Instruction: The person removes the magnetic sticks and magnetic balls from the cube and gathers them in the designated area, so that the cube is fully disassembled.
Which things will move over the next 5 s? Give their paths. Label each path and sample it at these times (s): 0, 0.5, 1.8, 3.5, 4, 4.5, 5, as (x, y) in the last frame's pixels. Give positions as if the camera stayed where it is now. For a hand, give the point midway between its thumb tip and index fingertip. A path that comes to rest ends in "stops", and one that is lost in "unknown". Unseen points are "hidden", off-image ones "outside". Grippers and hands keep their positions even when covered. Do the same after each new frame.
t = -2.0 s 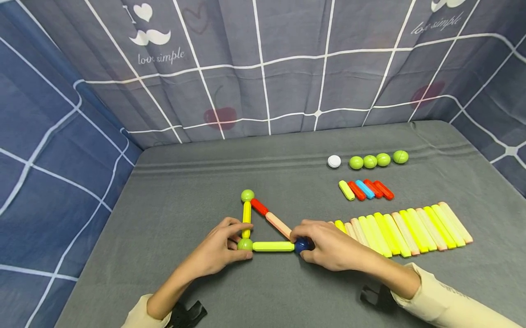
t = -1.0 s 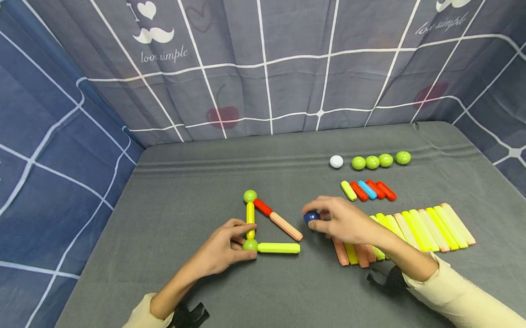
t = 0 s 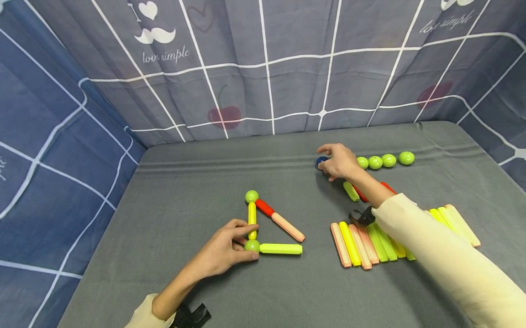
long peach magnetic stick: (288, 227) (288, 227) (311, 227) (473, 226) stops
right hand: (317, 159) (277, 214) (299, 217) (476, 207) (387, 217) (286, 249) (271, 262)

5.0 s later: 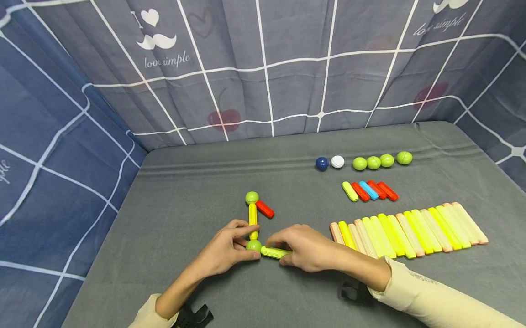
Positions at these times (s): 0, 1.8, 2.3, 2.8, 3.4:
long lime-yellow magnetic stick: (279, 254) hidden (478, 219) stops

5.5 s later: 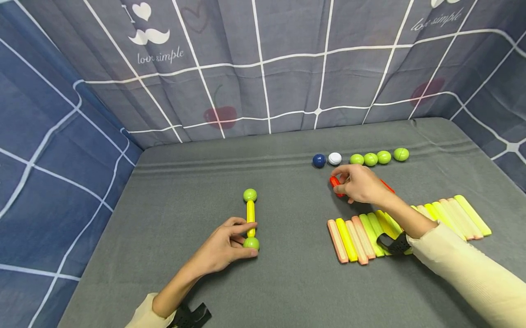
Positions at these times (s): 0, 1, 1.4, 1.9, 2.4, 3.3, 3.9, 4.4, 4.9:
green magnetic ball: hidden (258, 247) (278, 243) (282, 245) (300, 239) (300, 194) (303, 163) stops
green magnetic ball: (250, 195) (248, 197) (251, 200) (249, 206) (250, 218) (244, 235) stops
long yellow magnetic stick: (251, 219) (252, 221) (264, 221) (266, 225) (275, 228) (273, 237) stops
right hand: (333, 185) (325, 192) (283, 237) (278, 250) (294, 244) (295, 195) (299, 160) (297, 163) (273, 233)

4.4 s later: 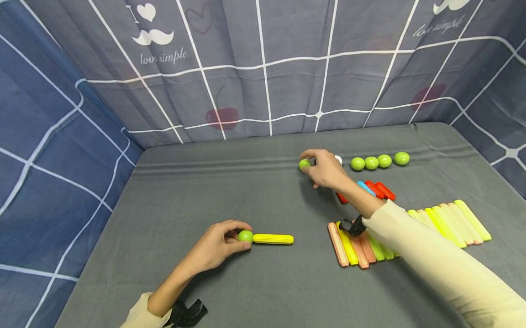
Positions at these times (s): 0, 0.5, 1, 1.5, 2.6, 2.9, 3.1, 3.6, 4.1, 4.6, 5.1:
green magnetic ball: (246, 238) (246, 236) (249, 239) (245, 241) (246, 241) (247, 241) (246, 241) (248, 238) (276, 176) (289, 165) hidden
long yellow magnetic stick: (273, 239) (272, 236) (275, 241) (286, 245) (329, 247) (331, 249) (332, 249) (332, 248) (332, 248) (332, 248) hidden
left hand: (249, 241) (249, 239) (252, 242) (248, 244) (248, 245) (248, 244) (248, 245) (249, 239) (276, 176) (286, 162) unknown
right hand: (298, 165) (274, 235) (271, 246) (279, 245) (318, 243) (320, 245) (321, 246) (324, 254) stops

